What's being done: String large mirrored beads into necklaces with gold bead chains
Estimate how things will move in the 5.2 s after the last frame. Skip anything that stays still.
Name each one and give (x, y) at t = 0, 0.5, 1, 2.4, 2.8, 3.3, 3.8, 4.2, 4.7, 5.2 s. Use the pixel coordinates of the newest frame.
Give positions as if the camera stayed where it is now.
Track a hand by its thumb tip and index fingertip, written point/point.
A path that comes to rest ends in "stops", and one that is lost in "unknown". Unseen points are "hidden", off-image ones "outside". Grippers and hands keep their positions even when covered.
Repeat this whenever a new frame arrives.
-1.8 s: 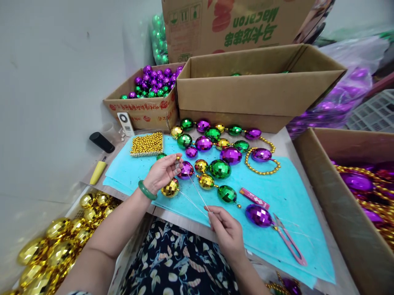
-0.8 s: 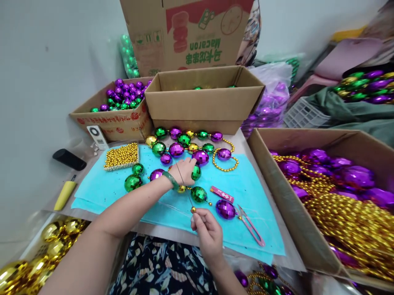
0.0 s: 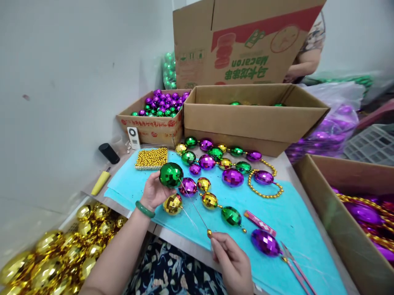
large green mirrored bead: (171, 175) (165, 176) (181, 188) (191, 212) (196, 221) (210, 229) (185, 214) (172, 206) stops
long threaded beading needle: (195, 207) (190, 210) (197, 214) (203, 230) (196, 201) (225, 222) (287, 188) (257, 198) (231, 220) (207, 204)
small gold spacer bead: (209, 233) (206, 235) (206, 227) hidden hidden hidden hidden (160, 203) stops
left hand: (161, 171)/(174, 170) (157, 175)/(165, 170) (176, 195)/(179, 172) (183, 226)/(191, 194) (195, 200)/(200, 202) (227, 255)/(220, 214) (186, 217)/(190, 212) (159, 163)/(161, 160) (156, 164)/(158, 163) (179, 167)/(181, 162)
right hand: (212, 239)/(208, 240) (207, 239)/(204, 246) (206, 233)/(202, 237) (201, 231)/(201, 234) (214, 226)/(214, 216) (226, 219)/(224, 218) (274, 227)/(274, 226) (252, 222)/(252, 222) (245, 227)/(243, 226) (219, 234)/(213, 232)

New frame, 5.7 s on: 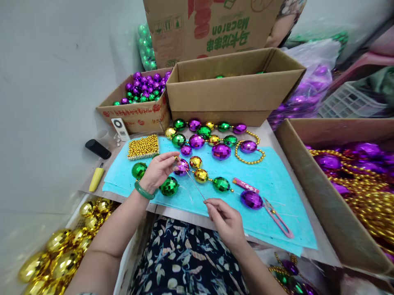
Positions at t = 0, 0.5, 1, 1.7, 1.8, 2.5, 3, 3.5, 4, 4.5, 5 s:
large purple mirrored bead: (221, 152) (221, 152) (221, 152) (214, 138) (198, 139) (167, 153) (167, 157) (184, 170) (184, 173) stops
long threaded beading needle: (193, 180) (194, 181) (211, 175) (224, 175) (218, 178) (190, 183) (189, 184) (198, 191) stops
small gold spacer bead: (179, 158) (179, 158) (217, 196) (232, 197) (226, 197) (203, 203) (202, 203) (202, 198) stops
left hand: (177, 158)/(178, 154) (179, 158)/(181, 153) (197, 156)/(201, 145) (224, 137)/(218, 132) (197, 129)/(205, 134) (157, 147)/(170, 147) (156, 150)/(167, 150) (180, 172)/(181, 158) (180, 176)/(181, 157) stops
right hand: (208, 204)/(204, 206) (210, 204)/(206, 207) (222, 199)/(215, 198) (235, 201)/(228, 201) (229, 201)/(222, 201) (207, 208)/(203, 210) (205, 208)/(202, 211) (206, 204)/(201, 204) (205, 202)/(201, 204) stops

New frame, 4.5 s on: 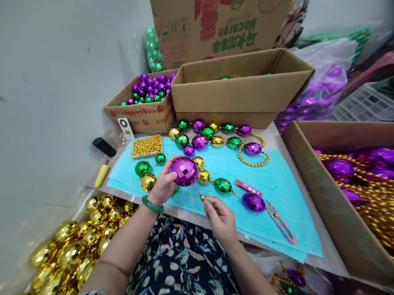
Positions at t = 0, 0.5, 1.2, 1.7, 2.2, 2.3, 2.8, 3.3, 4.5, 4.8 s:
large purple mirrored bead: (184, 171) (183, 172) (181, 171) (174, 166) (169, 165) (165, 163) (165, 161) (175, 167) (152, 166) (138, 170)
long threaded beading needle: (198, 191) (198, 191) (196, 191) (194, 184) (192, 178) (188, 178) (190, 179) (196, 185) (159, 177) (135, 179)
small gold spacer bead: (202, 197) (202, 197) (201, 197) (203, 192) (196, 179) (191, 179) hidden hidden hidden hidden
left hand: (178, 172)/(182, 157) (177, 174)/(181, 156) (173, 170)/(180, 159) (166, 161)/(176, 161) (161, 160)/(173, 159) (156, 159)/(167, 156) (154, 157)/(164, 155) (165, 162)/(181, 164) (141, 163)/(158, 161) (128, 168)/(144, 166)
right hand: (205, 201)/(201, 202) (205, 200)/(201, 201) (204, 199)/(201, 202) (208, 196)/(205, 198) (206, 185)/(205, 187) (201, 184)/(200, 186) (202, 187)/(200, 187) (205, 194)/(202, 195) (170, 182)/(167, 190) (146, 181)/(142, 189)

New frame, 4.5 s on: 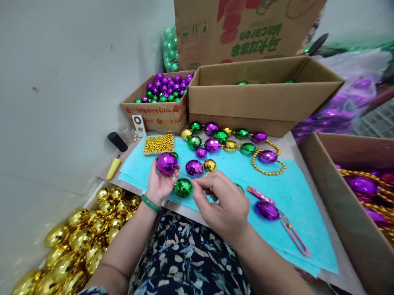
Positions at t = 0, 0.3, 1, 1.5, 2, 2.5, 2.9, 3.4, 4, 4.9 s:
large purple mirrored bead: (167, 164) (150, 167) (138, 168) (135, 168) (135, 169) (137, 171) (137, 172) (136, 171) (136, 171) (193, 196)
long threaded beading needle: (185, 175) (161, 175) (134, 175) (133, 171) (133, 171) (135, 172) (133, 174) (133, 174) (135, 175) (205, 172)
left hand: (157, 160)/(173, 160) (143, 164)/(159, 163) (133, 167)/(149, 165) (133, 167)/(142, 165) (134, 169)/(144, 167) (134, 171)/(145, 169) (135, 169)/(148, 168) (134, 170)/(146, 168) (135, 169)/(147, 168) (206, 168)/(210, 168)
right hand: (196, 181)/(193, 189) (171, 178)/(167, 185) (140, 181)/(138, 187) (134, 170)/(136, 178) (136, 171)/(134, 173) (138, 174)/(134, 174) (137, 177)/(133, 176) (136, 178)/(132, 177) (136, 178)/(133, 178) (213, 186)/(211, 179)

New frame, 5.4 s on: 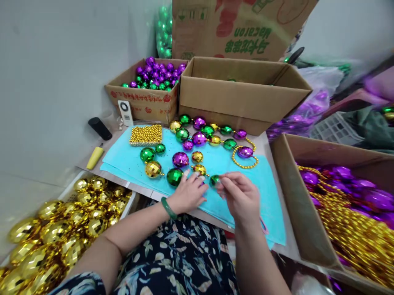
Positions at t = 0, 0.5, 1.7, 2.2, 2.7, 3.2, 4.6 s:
large gold mirrored bead: (197, 157) (197, 157) (197, 157) (197, 157) (197, 157) (197, 157) (189, 141)
long threaded beading needle: (219, 178) hidden (198, 167) (200, 166) (202, 167) (207, 167) (209, 166)
small gold spacer bead: hidden hidden (180, 139) (186, 143) (189, 143) (199, 153) (219, 185)
left hand: (208, 200)/(213, 189) (181, 160)/(183, 154) (178, 137)/(180, 138) (186, 143)/(185, 142) (189, 143)/(188, 142) (198, 147)/(198, 140) (188, 135)/(192, 138)

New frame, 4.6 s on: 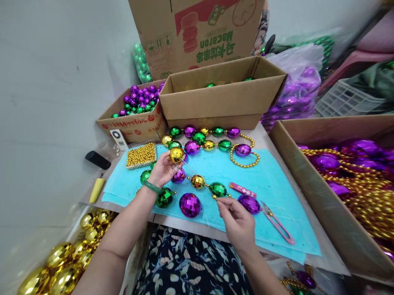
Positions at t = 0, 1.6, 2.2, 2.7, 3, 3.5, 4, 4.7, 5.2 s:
large gold mirrored bead: (177, 155) (203, 186) (197, 184) (197, 185) (197, 185) (198, 186) (198, 186) (199, 186) (210, 203)
long threaded beading needle: (199, 178) (189, 177) (185, 174) (184, 173) (184, 174) (185, 173) (186, 174) (189, 176) (203, 181)
small gold spacer bead: (214, 197) (212, 196) (207, 194) (207, 194) (207, 194) (208, 195) (209, 196) (209, 197) hidden
small gold spacer bead: hidden hidden (173, 159) (172, 159) (172, 160) (173, 159) (173, 159) (190, 178) hidden
left hand: (172, 151)/(178, 152) (157, 151)/(159, 151) (172, 160)/(172, 157) (171, 160)/(170, 156) (172, 160)/(171, 157) (172, 160)/(171, 157) (173, 160)/(172, 157) (183, 167)/(181, 163) (198, 168)/(196, 169)
right hand: (218, 202)/(216, 203) (213, 197)/(213, 199) (210, 198)/(208, 199) (210, 198)/(208, 199) (210, 199)/(209, 200) (212, 199)/(210, 200) (212, 199)/(210, 201) (210, 199)/(210, 201) (217, 197)/(214, 190)

